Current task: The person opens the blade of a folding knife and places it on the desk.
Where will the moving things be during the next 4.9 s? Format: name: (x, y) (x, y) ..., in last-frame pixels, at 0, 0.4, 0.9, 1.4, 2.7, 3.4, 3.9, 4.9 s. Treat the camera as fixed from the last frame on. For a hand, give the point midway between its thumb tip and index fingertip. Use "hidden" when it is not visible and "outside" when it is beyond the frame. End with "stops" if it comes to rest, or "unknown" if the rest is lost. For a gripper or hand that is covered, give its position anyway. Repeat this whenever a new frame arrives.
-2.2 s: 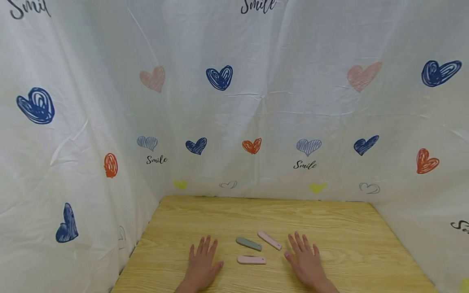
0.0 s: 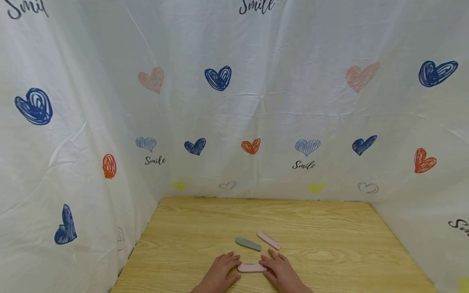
pink folding knife: (252, 268) (252, 270) (252, 273) (253, 274) (255, 276) (256, 282) (256, 287) (256, 289)
left hand: (239, 274) (240, 276) (241, 279) (240, 278) (244, 279) (247, 284) (247, 288) (241, 289)
right hand: (258, 272) (258, 274) (258, 277) (258, 277) (261, 276) (257, 283) (256, 285) (263, 270)

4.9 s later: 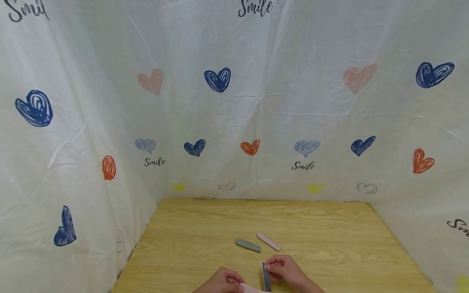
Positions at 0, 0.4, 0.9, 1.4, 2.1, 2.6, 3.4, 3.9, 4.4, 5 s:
pink folding knife: (256, 291) (265, 287) (254, 282) (252, 266) stops
left hand: (241, 290) (240, 291) (235, 279) (230, 268) (231, 269) (233, 269) (232, 267) (232, 268) (225, 262) (217, 243)
right hand: (263, 271) (263, 274) (271, 264) (275, 262) (277, 267) (279, 267) (280, 273) (280, 275) (281, 275) (275, 252)

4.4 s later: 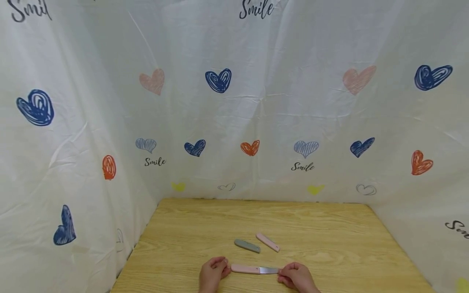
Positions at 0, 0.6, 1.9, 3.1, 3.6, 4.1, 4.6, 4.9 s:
gray-green folding knife: (248, 246) (248, 246) (247, 245) (247, 249) (249, 252) (249, 260) (251, 263) (253, 265)
left hand: (224, 262) (217, 243) (232, 240) (234, 249) (242, 252) (246, 263) (246, 264) (247, 267)
right hand: (280, 275) (274, 253) (258, 249) (255, 248) (251, 251) (251, 261) stops

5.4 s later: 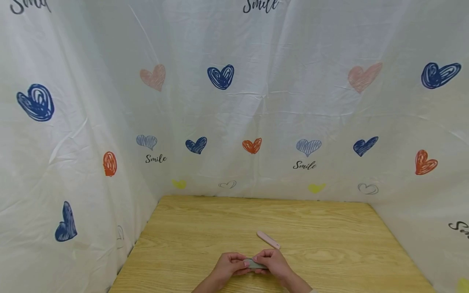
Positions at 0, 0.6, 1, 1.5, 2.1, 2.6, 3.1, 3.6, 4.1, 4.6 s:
gray-green folding knife: (254, 264) (257, 270) (259, 273) (261, 270) (255, 251) (254, 260) (255, 274) (255, 279) stops
left hand: (247, 265) (248, 271) (249, 271) (244, 268) (235, 255) (234, 264) (232, 276) (232, 279) stops
right hand: (250, 262) (249, 263) (248, 265) (265, 248) (276, 253) (278, 259) (278, 278) (279, 285) stops

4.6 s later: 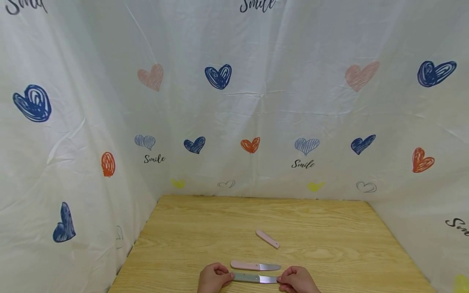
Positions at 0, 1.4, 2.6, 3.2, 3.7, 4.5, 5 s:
pink folding knife: (267, 238) (267, 238) (266, 237) (263, 239) (260, 239) (256, 244) (255, 250)
left hand: (229, 279) (235, 232) (249, 234) (253, 239) (250, 239) (246, 247) (248, 252)
right hand: (278, 284) (282, 250) (272, 248) (269, 249) (266, 249) (265, 245) (259, 249)

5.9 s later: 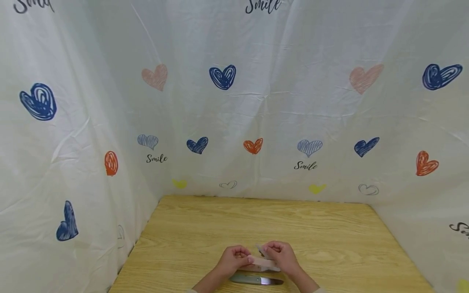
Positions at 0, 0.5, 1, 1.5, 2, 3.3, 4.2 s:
pink folding knife: (264, 263) (264, 269) (263, 269) (255, 247) (255, 249) (254, 250) (255, 254)
left hand: (249, 261) (245, 265) (245, 265) (235, 249) (234, 251) stops
right hand: (262, 251) (267, 248) (269, 249) (277, 241) (275, 241) (275, 254) (277, 257)

